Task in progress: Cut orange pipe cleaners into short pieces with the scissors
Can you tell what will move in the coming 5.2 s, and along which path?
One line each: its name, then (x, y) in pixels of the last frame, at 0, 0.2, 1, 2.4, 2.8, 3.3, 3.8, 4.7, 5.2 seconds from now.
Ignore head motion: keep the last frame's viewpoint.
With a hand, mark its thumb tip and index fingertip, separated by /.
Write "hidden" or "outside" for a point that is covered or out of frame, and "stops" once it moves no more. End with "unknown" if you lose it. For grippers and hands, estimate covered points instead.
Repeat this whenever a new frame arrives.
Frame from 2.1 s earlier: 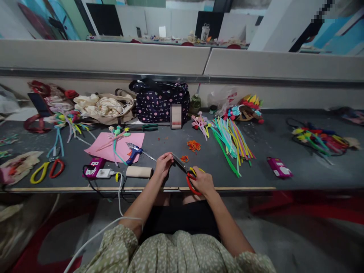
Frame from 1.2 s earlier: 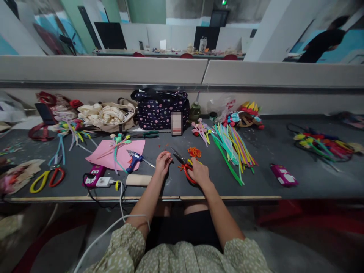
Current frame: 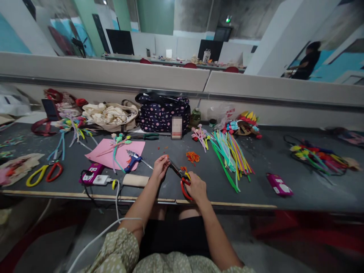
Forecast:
scissors with red and yellow handles: (182, 176) (182, 176) (184, 176) (184, 177) (184, 176) (184, 175) (184, 174) (189, 165) (192, 164)
right hand: (187, 180)/(188, 177) (187, 181)/(188, 178) (187, 181)/(190, 178) (188, 181)/(190, 179) (189, 180)/(190, 177) (189, 179)/(189, 175) (189, 178)/(189, 177) (193, 171)/(196, 158) (195, 169)/(197, 162)

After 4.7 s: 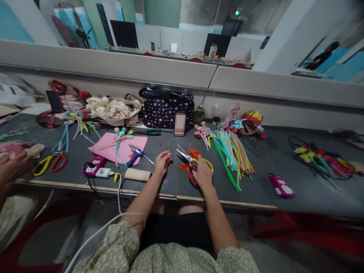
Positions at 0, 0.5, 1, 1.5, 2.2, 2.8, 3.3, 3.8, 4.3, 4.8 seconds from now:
scissors with red and yellow handles: (191, 162) (194, 161) (202, 167) (205, 171) (206, 171) (207, 172) (204, 167) (202, 167) (196, 165) (196, 166)
short orange pipe cleaner piece: (170, 155) (172, 151) (166, 148) (167, 147) (186, 152) hidden hidden hidden hidden hidden
short orange pipe cleaner piece: hidden hidden hidden hidden hidden hidden (191, 151) (183, 150) (175, 148) (179, 152)
left hand: (171, 154)/(169, 152) (173, 151)/(172, 150) (168, 150)/(166, 149) (168, 148)/(167, 147) (186, 155)/(188, 154) (189, 153)/(190, 153) (191, 152)/(191, 153) (183, 151)/(183, 148) (176, 148)/(176, 148) (180, 152)/(179, 152)
right hand: (195, 168)/(198, 156) (197, 166)/(199, 160) (200, 168)/(205, 164) (202, 172)/(205, 167) (203, 172)/(206, 167) (203, 171)/(206, 167) (202, 171)/(204, 165) (199, 172)/(203, 165) (194, 170)/(198, 162) (194, 168)/(198, 162)

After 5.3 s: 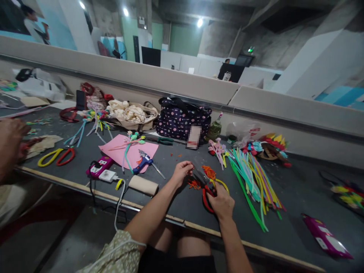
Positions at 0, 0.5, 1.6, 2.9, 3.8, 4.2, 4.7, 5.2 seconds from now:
short orange pipe cleaner piece: (192, 165) (192, 163) (189, 164) (187, 166) (180, 158) (182, 160) (186, 162) (186, 162)
left hand: (194, 166)/(192, 166) (192, 164)/(191, 163) (191, 163)/(190, 163) (189, 164)/(188, 164) (180, 160)/(179, 160) (182, 159)/(180, 159) (187, 162)/(184, 160) (188, 162)/(186, 161)

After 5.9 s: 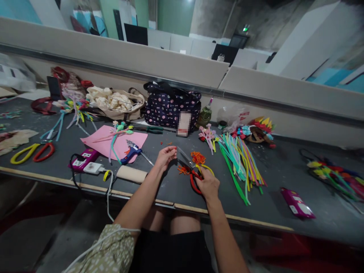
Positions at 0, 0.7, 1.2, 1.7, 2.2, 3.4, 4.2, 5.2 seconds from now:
scissors with red and yellow handles: (194, 169) (194, 168) (194, 168) (194, 169) (194, 169) (194, 166) (200, 165) (208, 165)
short orange pipe cleaner piece: (175, 150) (175, 150) (175, 150) (176, 150) (176, 150) (178, 148) hidden (186, 162)
right hand: (196, 173)/(199, 167) (197, 173)/(199, 166) (197, 174)/(198, 167) (196, 174)/(198, 167) (196, 174)/(198, 168) (197, 174)/(199, 164) (203, 171)/(206, 167) (207, 170)/(209, 169)

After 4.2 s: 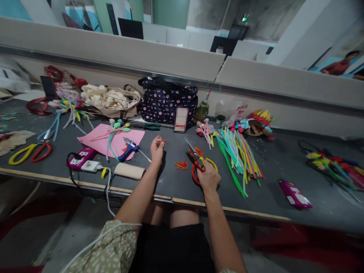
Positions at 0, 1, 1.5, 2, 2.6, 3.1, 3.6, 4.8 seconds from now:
scissors with red and yellow handles: (197, 160) (205, 160) (207, 160) (206, 161) (201, 158) (194, 162) (192, 163) (190, 163)
short orange pipe cleaner piece: hidden hidden hidden hidden (185, 150) (175, 145) (174, 145) (171, 146)
right hand: (200, 166)/(203, 161) (204, 164)/(206, 164) (205, 163)/(206, 163) (204, 163)/(205, 162) (202, 164)/(204, 161) (195, 168)/(198, 161) (194, 169)/(196, 162) (192, 168)/(194, 162)

